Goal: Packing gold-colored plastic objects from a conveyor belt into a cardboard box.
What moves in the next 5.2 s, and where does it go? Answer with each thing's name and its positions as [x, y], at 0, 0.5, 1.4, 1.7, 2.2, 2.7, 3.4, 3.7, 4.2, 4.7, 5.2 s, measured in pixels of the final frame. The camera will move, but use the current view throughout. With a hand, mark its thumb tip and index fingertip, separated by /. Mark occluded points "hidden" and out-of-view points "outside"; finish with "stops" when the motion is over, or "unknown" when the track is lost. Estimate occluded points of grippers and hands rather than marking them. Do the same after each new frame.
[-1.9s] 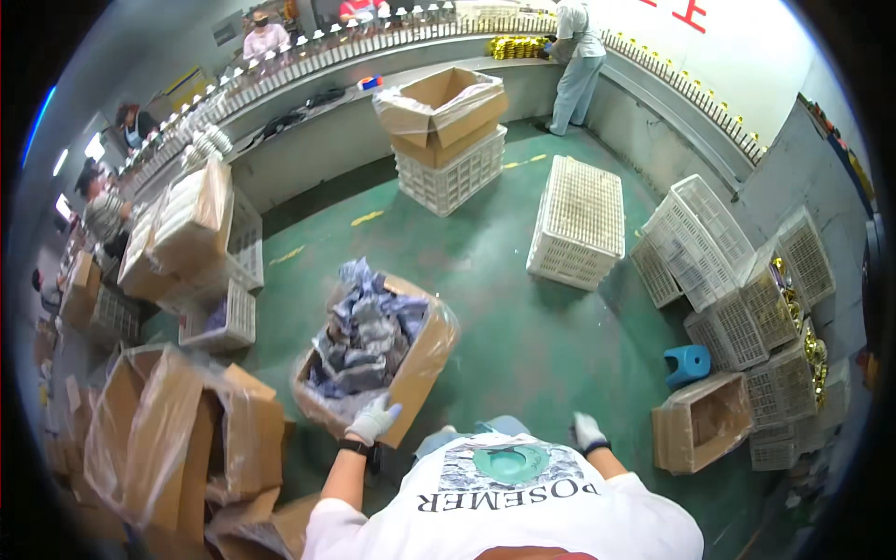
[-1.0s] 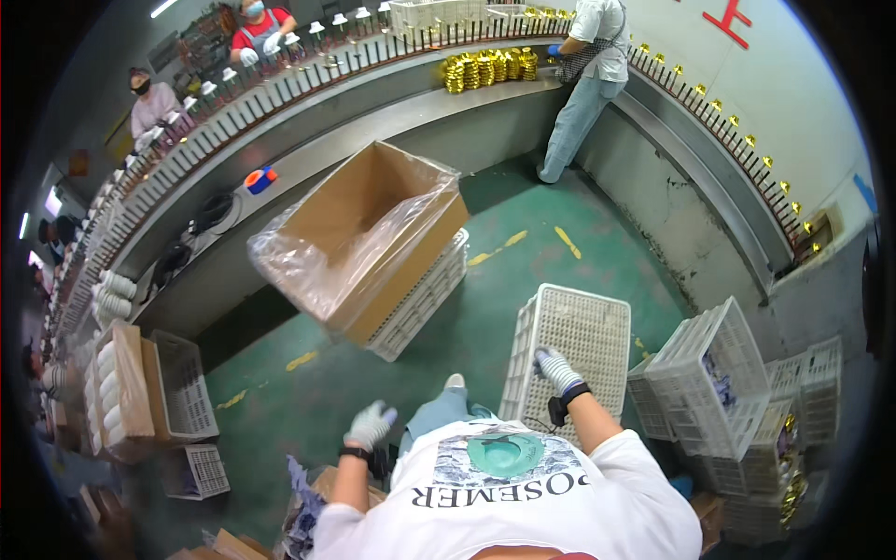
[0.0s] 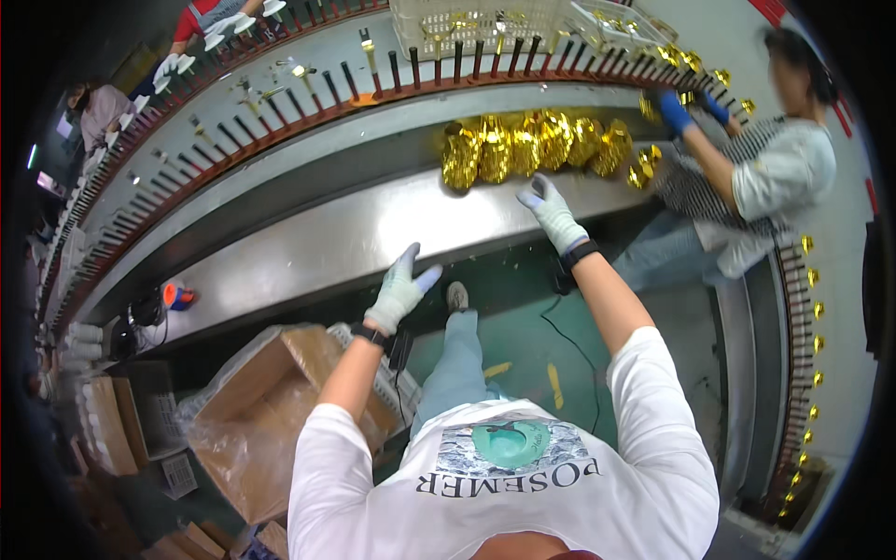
stack of gold plastic pieces: [461, 155] [476, 174] [474, 196] [474, 196] [485, 210] [513, 248] [321, 381] [380, 419] [432, 402] [440, 394] hidden
stack of gold plastic pieces: [494, 150] [503, 175] [531, 198] [541, 182] [485, 157] [531, 188] [297, 327] [347, 378] [409, 366] [426, 362] hidden
left hand: [431, 274]/[407, 247] [488, 173]/[472, 168] [501, 250]/[517, 253] [506, 203]/[504, 206] [459, 200]/[470, 203] [472, 249]/[490, 234] [303, 404]/[313, 387] [368, 433]/[384, 427] [402, 422]/[399, 432] [429, 400]/[416, 416] [421, 313]/[400, 312]
right hand: [508, 194]/[526, 176] [489, 168]/[504, 161] [533, 209]/[523, 192] [551, 164]/[534, 154] [476, 132]/[462, 132] [515, 158]/[496, 163] [269, 310]/[267, 317] [311, 355]/[319, 363] [399, 350]/[402, 340] [404, 345]/[407, 345] [549, 277]/[541, 263]

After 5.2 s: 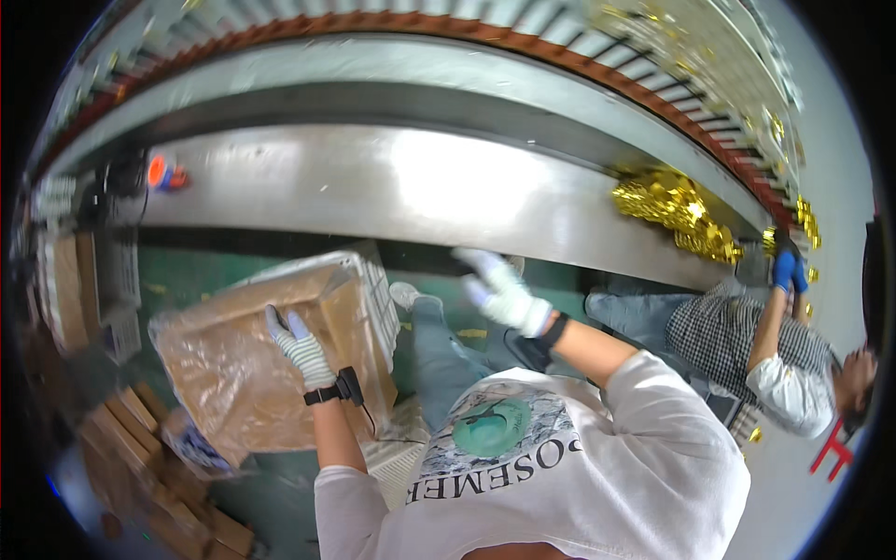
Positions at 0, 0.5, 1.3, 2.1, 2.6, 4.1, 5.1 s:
stack of gold plastic pieces: [647, 196] [685, 203] [612, 218] [592, 222] [592, 222] [402, 352] [379, 373]
stack of gold plastic pieces: [678, 200] [707, 207] [686, 220] [667, 265] [730, 197] [472, 402] [340, 356]
left hand: [293, 314]/[274, 307] [654, 217]/[628, 177] [611, 230]/[585, 194] [591, 262]/[604, 265] [639, 194]/[624, 177] [352, 376]/[362, 355] [362, 401]/[361, 406]
right hand: [472, 284]/[464, 257] [670, 207]/[687, 188] [631, 235]/[635, 205] [642, 295]/[644, 264] [730, 177]/[706, 161] [520, 369]/[454, 316] [355, 303]/[369, 302]

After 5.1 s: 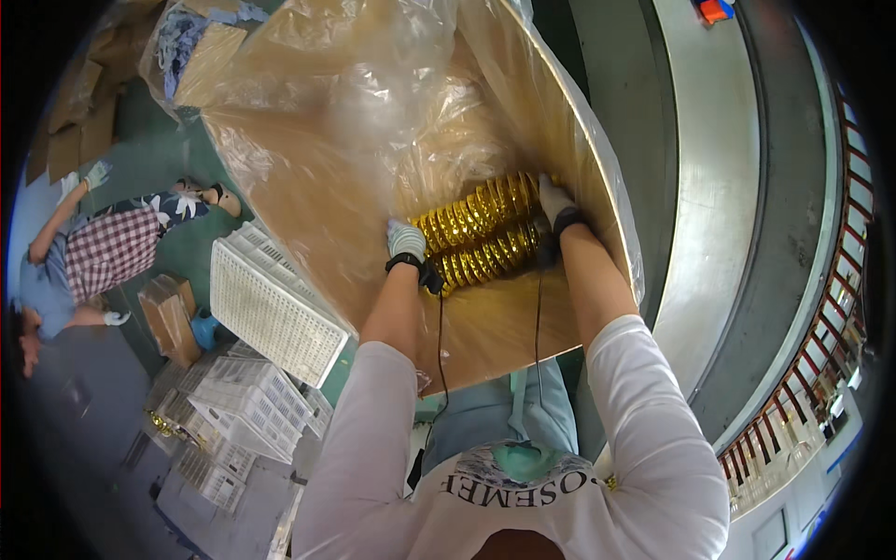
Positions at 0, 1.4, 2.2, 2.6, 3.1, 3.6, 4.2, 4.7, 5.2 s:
stack of gold plastic pieces: [673, 480] [673, 480] [620, 518] [628, 509] [635, 496] [632, 495] [632, 498] [632, 500] [618, 500]
stack of gold plastic pieces: hidden [612, 540] [605, 530] [615, 525] [621, 521] [619, 521] [597, 531] [622, 534] [608, 539]
left hand: [414, 226]/[402, 224] [637, 516]/[653, 505] [613, 537]/[632, 529] [623, 527]/[635, 520] [623, 513]/[647, 503] [613, 512]/[642, 491] [606, 515]/[600, 509] [649, 501]/[643, 491] [637, 498]/[634, 480]
right hand: [542, 184]/[541, 197] [604, 532]/[604, 545] [606, 527]/[608, 530] [614, 523]/[618, 524] [614, 518]/[628, 515] [612, 518]/[626, 516] [584, 536]/[601, 537] [619, 548]/[635, 550] [607, 553]/[622, 555]

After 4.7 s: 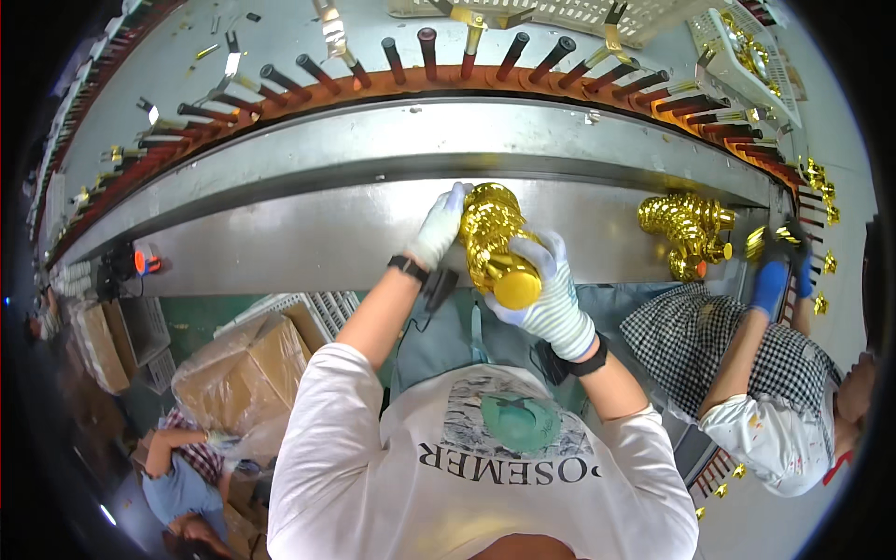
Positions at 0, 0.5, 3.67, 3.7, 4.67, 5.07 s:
stack of gold plastic pieces: [489, 210] [502, 235] [330, 377] [330, 375] hidden hidden
stack of gold plastic pieces: [504, 262] [527, 292] [300, 365] [301, 365] hidden hidden
left hand: [464, 184]/[475, 186] [487, 198]/[482, 197] [308, 389]/[311, 386] [309, 386]/[311, 384] [298, 400]/[288, 389] [564, 326]/[560, 306]
right hand: [494, 294]/[516, 240] [508, 330]/[532, 281] [286, 361]/[277, 343] [288, 362]/[275, 347] [398, 420]/[384, 396] [669, 341]/[684, 326]

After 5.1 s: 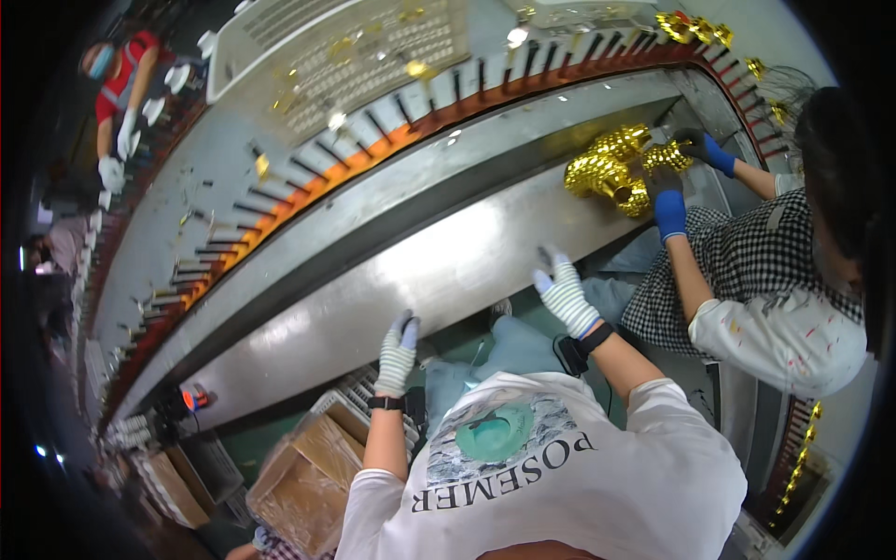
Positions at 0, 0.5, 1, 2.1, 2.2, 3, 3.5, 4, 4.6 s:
stack of gold plastic pieces: [591, 174] [608, 160] [623, 166] [631, 154] [630, 152] [567, 149] [448, 231] stops
stack of gold plastic pieces: [629, 193] [656, 178] [657, 180] [670, 171] [665, 162] [603, 155] [489, 206] [499, 222] [481, 226]
left hand: [412, 326]/[408, 314] [580, 210]/[572, 154] [612, 194]/[618, 146] [637, 180]/[635, 145] [633, 177]/[630, 142] [574, 170]/[568, 136] [467, 257]/[435, 222] [477, 295]/[498, 303] [466, 245]/[458, 229]
right hand: [536, 274]/[545, 249] [656, 186]/[675, 179] [647, 187]/[667, 179] [662, 189]/[682, 177] [661, 169]/[683, 163] [597, 169]/[603, 158] [492, 235]/[491, 202] [513, 248]/[511, 213] [520, 278]/[512, 204]

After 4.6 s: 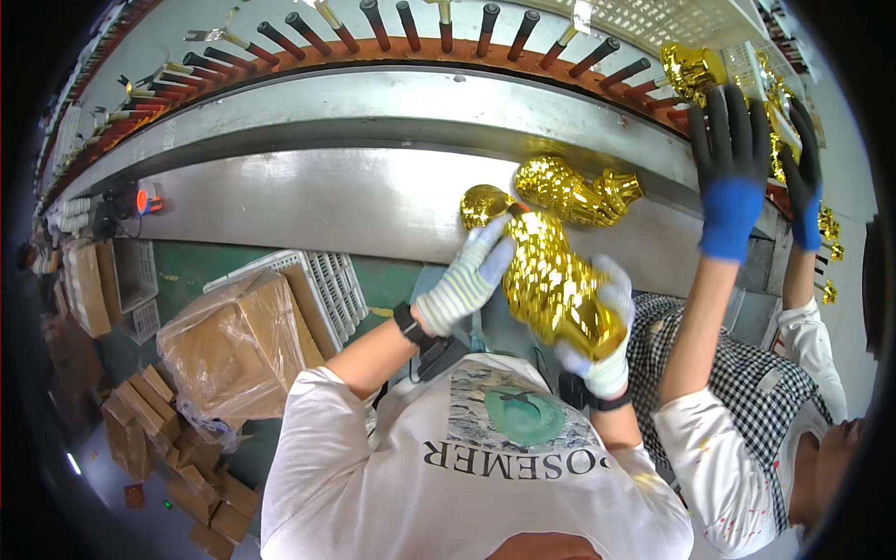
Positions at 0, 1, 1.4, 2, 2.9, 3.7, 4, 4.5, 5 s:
stack of gold plastic pieces: [486, 209] [452, 269] [322, 330] [246, 387] [265, 353] hidden hidden hidden hidden
stack of gold plastic pieces: [560, 284] [524, 269] [387, 281] [229, 341] [255, 314] hidden hidden hidden hidden
stack of gold plastic pieces: hidden hidden hidden hidden hidden [647, 262] [647, 262] [651, 271] [624, 292]
left hand: [509, 248]/[505, 218] [435, 244]/[459, 243] [308, 311]/[325, 292] [260, 372]/[269, 376] [266, 339]/[259, 339] [242, 357]/[237, 344] [421, 322]/[417, 296] [624, 280]/[638, 247] [623, 273]/[628, 230]
right hand: [554, 344]/[601, 288] [502, 302]/[511, 237] [377, 344]/[353, 240] [194, 350]/[197, 337] [256, 322]/[242, 314] [321, 352]/[309, 325] [586, 326]/[621, 319] [642, 263]/[653, 247] [618, 294]/[633, 274]

